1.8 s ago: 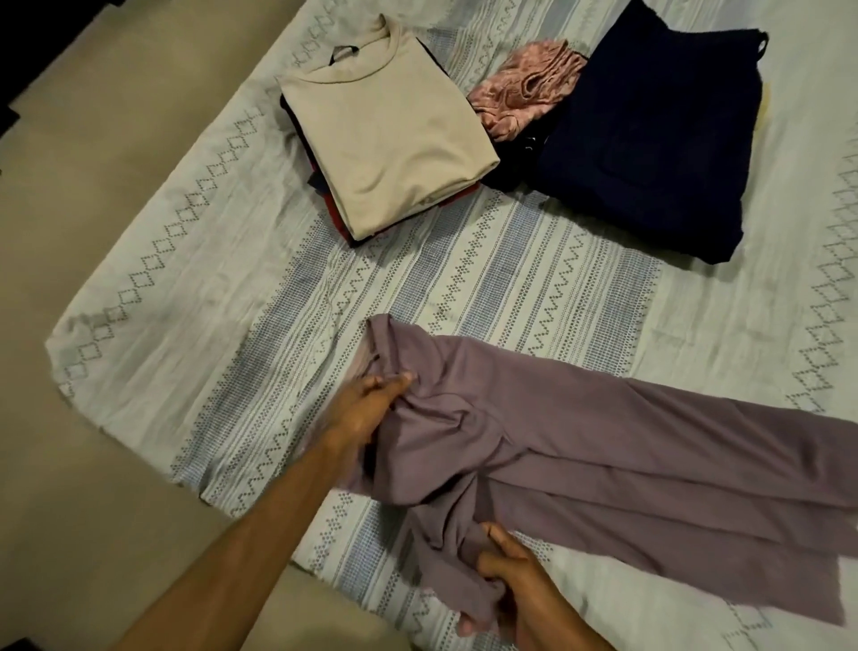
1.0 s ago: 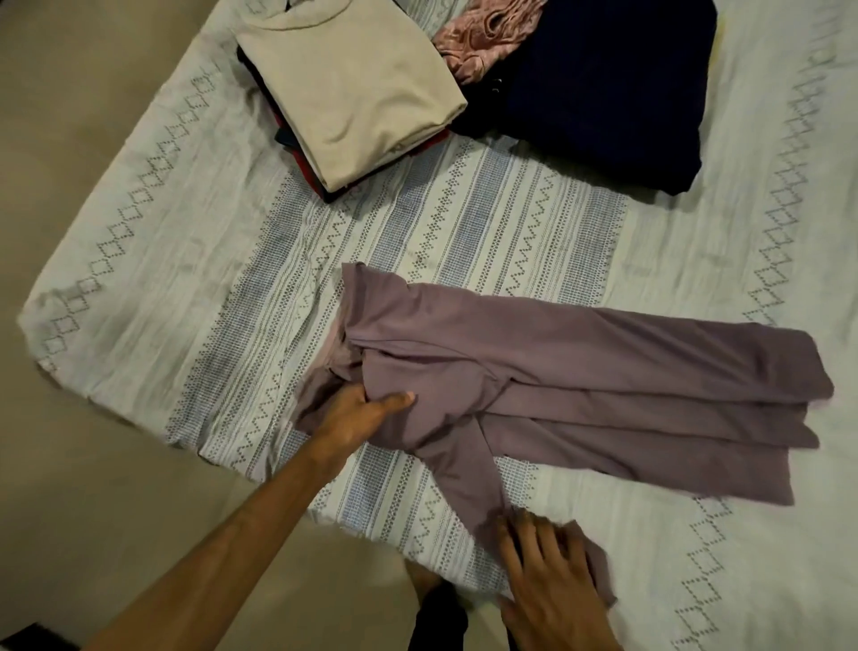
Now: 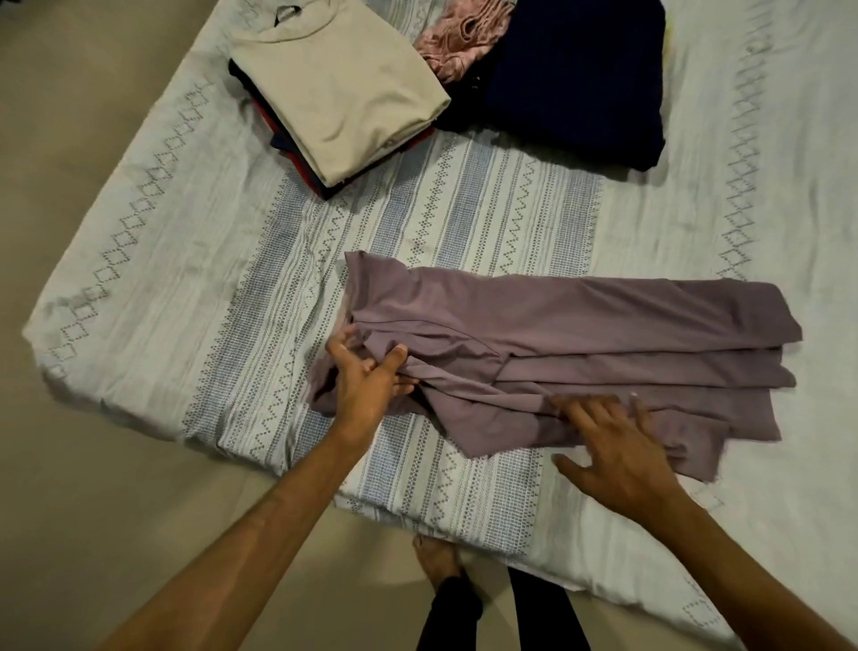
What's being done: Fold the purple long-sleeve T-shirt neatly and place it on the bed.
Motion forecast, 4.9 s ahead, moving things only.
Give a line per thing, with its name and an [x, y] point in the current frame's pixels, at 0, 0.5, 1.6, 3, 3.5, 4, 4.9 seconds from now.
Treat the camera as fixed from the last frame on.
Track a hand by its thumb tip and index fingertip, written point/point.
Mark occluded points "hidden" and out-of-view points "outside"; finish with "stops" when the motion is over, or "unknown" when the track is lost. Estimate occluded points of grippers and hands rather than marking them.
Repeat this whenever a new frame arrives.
purple long-sleeve T-shirt: [550, 356] [553, 350] [557, 336] [555, 335] [547, 346] [549, 349] [499, 359]
left hand: [403, 348]/[370, 332] [399, 346]/[399, 340] [424, 268]/[419, 288] [508, 367]/[501, 365] [489, 399]/[482, 397] [421, 358]/[419, 354] [308, 379]/[306, 389]
right hand: [563, 465]/[563, 409] [594, 459]/[618, 473] [819, 337]/[809, 304] [784, 297]/[781, 303] [760, 341]/[760, 347] [622, 301]/[626, 302] [402, 281]/[409, 282]

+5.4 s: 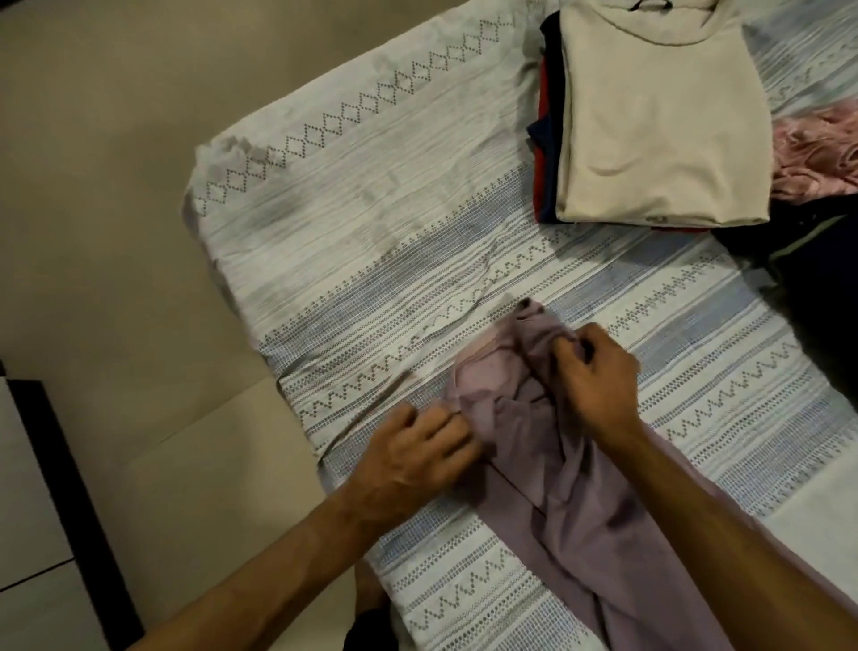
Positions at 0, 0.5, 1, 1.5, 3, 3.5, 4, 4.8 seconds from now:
purple long-sleeve T-shirt: [617, 557] [607, 537] [612, 552] [631, 543] [664, 574] [666, 565] [602, 493] [603, 508]
left hand: [456, 442]/[469, 435] [446, 453]/[459, 421] [456, 378]/[439, 367] [461, 376]/[448, 359] [697, 591]/[730, 535] [686, 595]/[714, 534] [685, 514]/[650, 485] [680, 532]/[659, 493]
right hand: [564, 341]/[569, 355] [541, 346]/[544, 356] [527, 338]/[524, 349] [531, 362]/[543, 342] outside outside [615, 544]/[670, 521] [765, 611]/[742, 606]

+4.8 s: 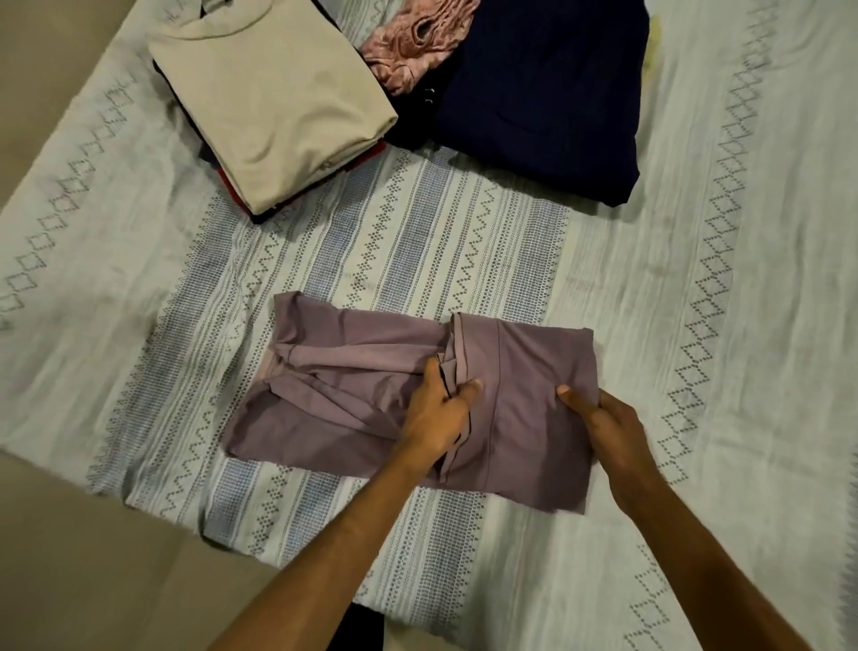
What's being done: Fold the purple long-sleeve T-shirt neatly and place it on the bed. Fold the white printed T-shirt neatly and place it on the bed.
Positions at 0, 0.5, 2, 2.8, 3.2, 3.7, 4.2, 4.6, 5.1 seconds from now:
purple long-sleeve T-shirt: [429, 400] [422, 409] [395, 242] [426, 344] [392, 294] outside [300, 95] stops
left hand: [480, 376]/[459, 360] [429, 394]/[446, 366] [277, 351]/[291, 353] [382, 364]/[368, 363] [326, 303]/[340, 288] outside [282, 210]/[283, 207] [374, 325]/[380, 312] [736, 451]/[697, 409]
right hand: [562, 385]/[561, 392] [455, 370]/[476, 398] [349, 215]/[364, 149] [456, 369]/[486, 377] [428, 275]/[422, 288] outside [401, 244]/[397, 246] [488, 350]/[489, 356] outside

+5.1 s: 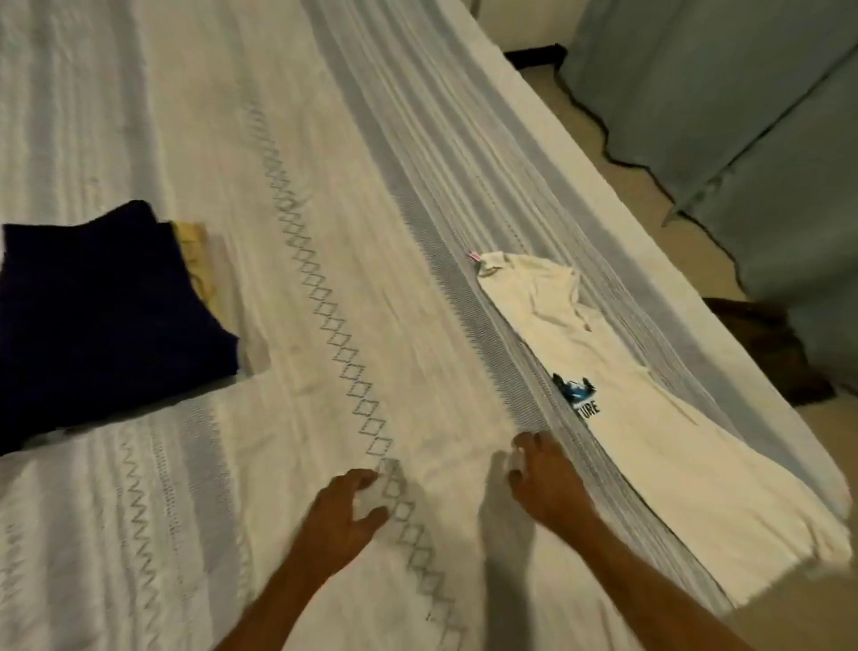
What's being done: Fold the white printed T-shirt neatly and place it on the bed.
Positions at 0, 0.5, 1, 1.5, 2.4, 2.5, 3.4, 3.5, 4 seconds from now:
white printed T-shirt: [643, 423] [643, 423] [624, 408] [569, 514] outside hidden hidden hidden hidden
left hand: [398, 507]/[385, 476] [491, 442]/[481, 398] [486, 434]/[478, 402] [481, 429]/[469, 409] unknown
right hand: [521, 458]/[525, 436] [617, 419]/[630, 407] [604, 371]/[607, 369] [503, 541]/[498, 536] unknown

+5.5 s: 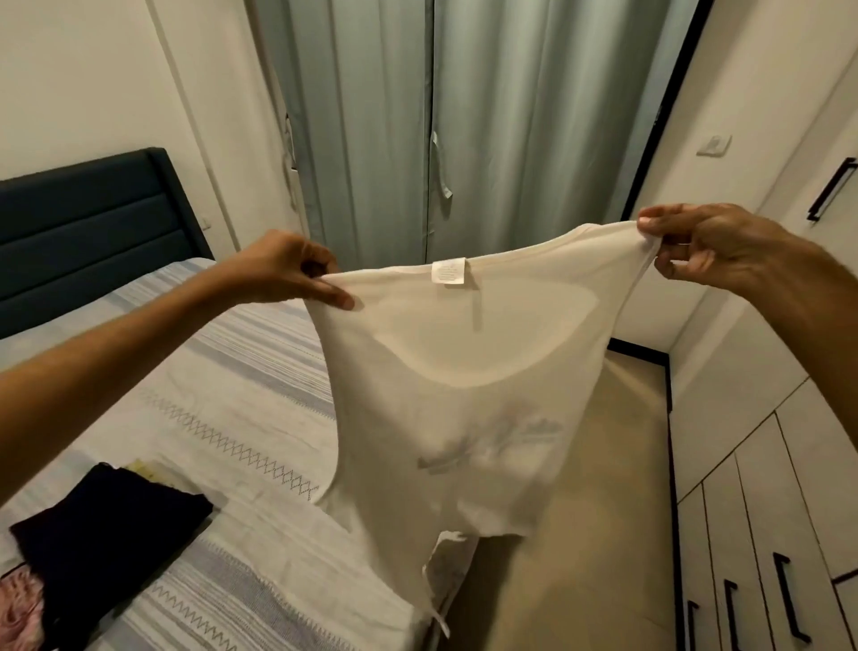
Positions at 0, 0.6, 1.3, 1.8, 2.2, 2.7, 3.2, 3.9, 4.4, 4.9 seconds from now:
white printed T-shirt: [463, 409] [451, 307] [397, 213] [306, 472] [303, 522] [300, 587] [299, 571] [251, 525] [249, 446] [301, 355]
left hand: [349, 308]/[332, 299] [366, 202]/[363, 202] [305, 206]/[300, 210] [221, 595]/[209, 591] unknown
right hand: [640, 225]/[639, 216] [520, 192]/[521, 189] [473, 207]/[475, 208] [385, 592]/[395, 586] unknown

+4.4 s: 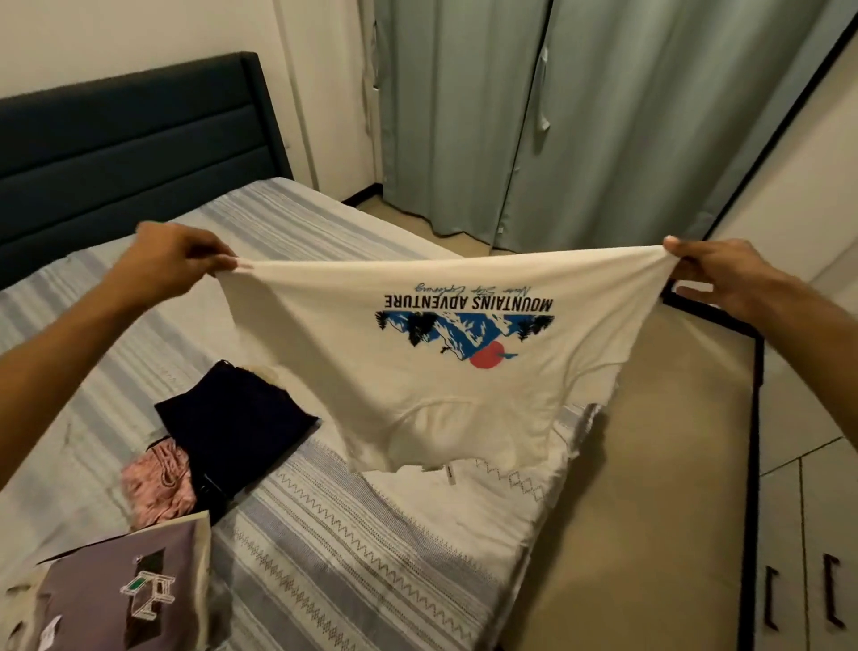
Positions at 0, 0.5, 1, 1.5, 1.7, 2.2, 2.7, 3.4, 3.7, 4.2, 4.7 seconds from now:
white printed T-shirt: [449, 349] [441, 273] [446, 294] [449, 478] [447, 452] [439, 445] [438, 434] [443, 433] [444, 436] [446, 433] [448, 431]
left hand: [232, 263]/[230, 260] [299, 218]/[293, 219] [319, 330]/[321, 320] [321, 553]/[321, 543] [329, 472]/[326, 474] [331, 414]/[325, 424] [346, 464]/[341, 471] [424, 454]/[425, 462] [454, 445]/[450, 448] [491, 438]/[487, 442] [495, 437]/[488, 442]
right hand: [657, 243]/[666, 252] [577, 221]/[580, 228] [586, 303]/[581, 310] [599, 507]/[605, 518] [581, 449]/[587, 460] [535, 381]/[537, 392] [533, 439]/[542, 442] [452, 403]/[454, 387] [448, 414]/[445, 399] [497, 401]/[493, 393] [487, 403]/[484, 403]

